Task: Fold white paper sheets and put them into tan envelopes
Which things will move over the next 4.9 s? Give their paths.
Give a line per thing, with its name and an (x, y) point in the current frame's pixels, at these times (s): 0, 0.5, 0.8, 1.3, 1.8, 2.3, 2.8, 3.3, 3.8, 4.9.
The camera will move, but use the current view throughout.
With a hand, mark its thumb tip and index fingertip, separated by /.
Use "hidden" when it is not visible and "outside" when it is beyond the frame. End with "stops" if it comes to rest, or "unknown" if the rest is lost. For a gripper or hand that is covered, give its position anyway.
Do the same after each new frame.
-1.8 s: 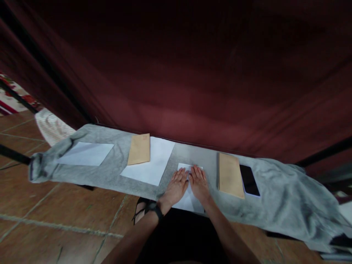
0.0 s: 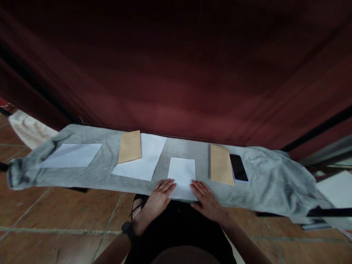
folded white paper sheet: (181, 177) (182, 173) (184, 170) (182, 167) (181, 168) (182, 167) (183, 168) (182, 167) (183, 168) (181, 166)
left hand: (167, 197)/(178, 187) (170, 184)/(172, 183) (171, 173)/(171, 174) (170, 166)/(169, 162) (171, 166)/(171, 164) (172, 168)/(173, 164) (180, 171)/(176, 162) (177, 172)/(176, 162) (179, 172)/(175, 162) (171, 162)/(171, 162)
right hand: (194, 204)/(191, 187) (197, 186)/(192, 186) (197, 177)/(194, 178) (194, 168)/(195, 169) (190, 170)/(190, 163) (182, 175)/(183, 166) (186, 174)/(190, 165) (182, 171)/(184, 162) (188, 170)/(192, 162) (193, 171)/(191, 168)

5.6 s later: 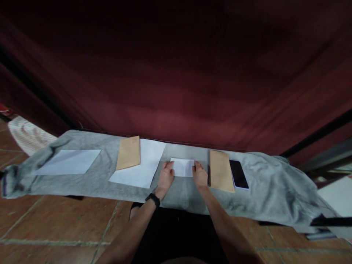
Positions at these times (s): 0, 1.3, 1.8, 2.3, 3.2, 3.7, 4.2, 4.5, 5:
left hand: (170, 171)/(174, 162) (178, 168)/(175, 160) (181, 169)/(177, 160) (179, 168)/(174, 160) (180, 169)/(175, 161) (177, 171)/(177, 161) (182, 170)/(177, 161) (180, 170)/(176, 161) (185, 168)/(183, 161)
right hand: (195, 167)/(194, 163) (185, 168)/(188, 160) (189, 168)/(192, 161) (189, 173)/(194, 164) (189, 174)/(193, 164) (178, 169)/(180, 162) (186, 171)/(191, 162) stops

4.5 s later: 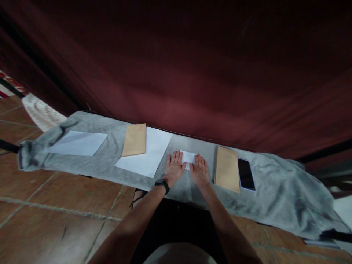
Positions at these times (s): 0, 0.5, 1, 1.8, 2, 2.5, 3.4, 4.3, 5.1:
folded white paper sheet: (188, 159) (190, 157) (186, 159) (188, 160) (187, 160) (190, 163) (186, 173) stops
left hand: (185, 163)/(182, 153) (190, 162)/(189, 154) (180, 159)/(177, 151) (179, 169)/(180, 161) (175, 167)/(181, 163) (179, 165)/(182, 164) (173, 174)/(176, 165) (185, 185)/(182, 171) (188, 188)/(189, 175)
right hand: (192, 164)/(197, 156) (193, 164)/(196, 156) (192, 164)/(197, 156) (193, 174)/(198, 164) (193, 174)/(198, 165) (201, 172)/(198, 166) (200, 169)/(198, 167) (189, 189)/(190, 176) (196, 191)/(197, 179)

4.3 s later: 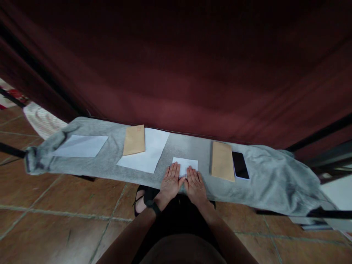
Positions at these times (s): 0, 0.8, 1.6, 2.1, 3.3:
left hand: (183, 178)/(179, 165) (186, 181)/(187, 169) (186, 182)/(188, 171) (185, 182)/(187, 170) (181, 169)/(181, 159)
right hand: (187, 181)/(188, 170) (193, 183)/(194, 172) (187, 186)/(190, 173) (187, 185)/(189, 173) (186, 171)/(189, 162)

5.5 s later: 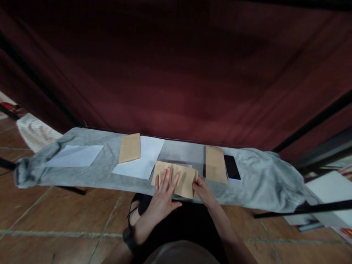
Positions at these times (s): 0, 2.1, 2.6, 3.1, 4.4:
folded white paper sheet: (180, 164) (180, 164) (180, 164) (180, 164) (177, 170)
tan envelope: (175, 180) (179, 207) (186, 213) (175, 207) (146, 193)
left hand: (181, 201)/(179, 178) (181, 217)/(194, 202) (175, 219)/(187, 200) (169, 214)/(180, 195) (148, 203)/(140, 185)

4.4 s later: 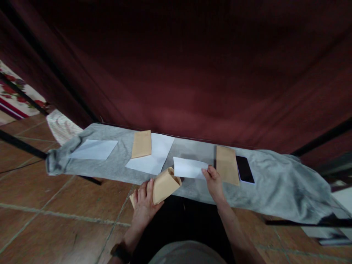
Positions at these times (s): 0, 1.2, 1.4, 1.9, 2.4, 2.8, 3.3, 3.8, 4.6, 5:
folded white paper sheet: (190, 169) (191, 179) (191, 180) (184, 184) (196, 180) (199, 178) (204, 177) (207, 181) hidden hidden
tan envelope: (157, 188) (170, 188) (171, 189) (172, 189) (179, 187) (182, 185) (184, 181) (186, 170) (190, 164) (193, 166)
left hand: (159, 198)/(151, 180) (171, 198)/(165, 178) (174, 199)/(167, 178) (177, 195)/(167, 178) (179, 194)/(177, 177) (179, 192)/(180, 174) (179, 188)/(184, 171) unknown
right hand: (203, 170)/(202, 172) (195, 177)/(191, 183) (194, 178)/(191, 185) (192, 193)/(185, 188) (197, 182)/(194, 186) (201, 181)/(197, 181) (204, 181)/(206, 171) (206, 179)/(205, 179) (203, 178)/(200, 178) (200, 180)/(199, 179)

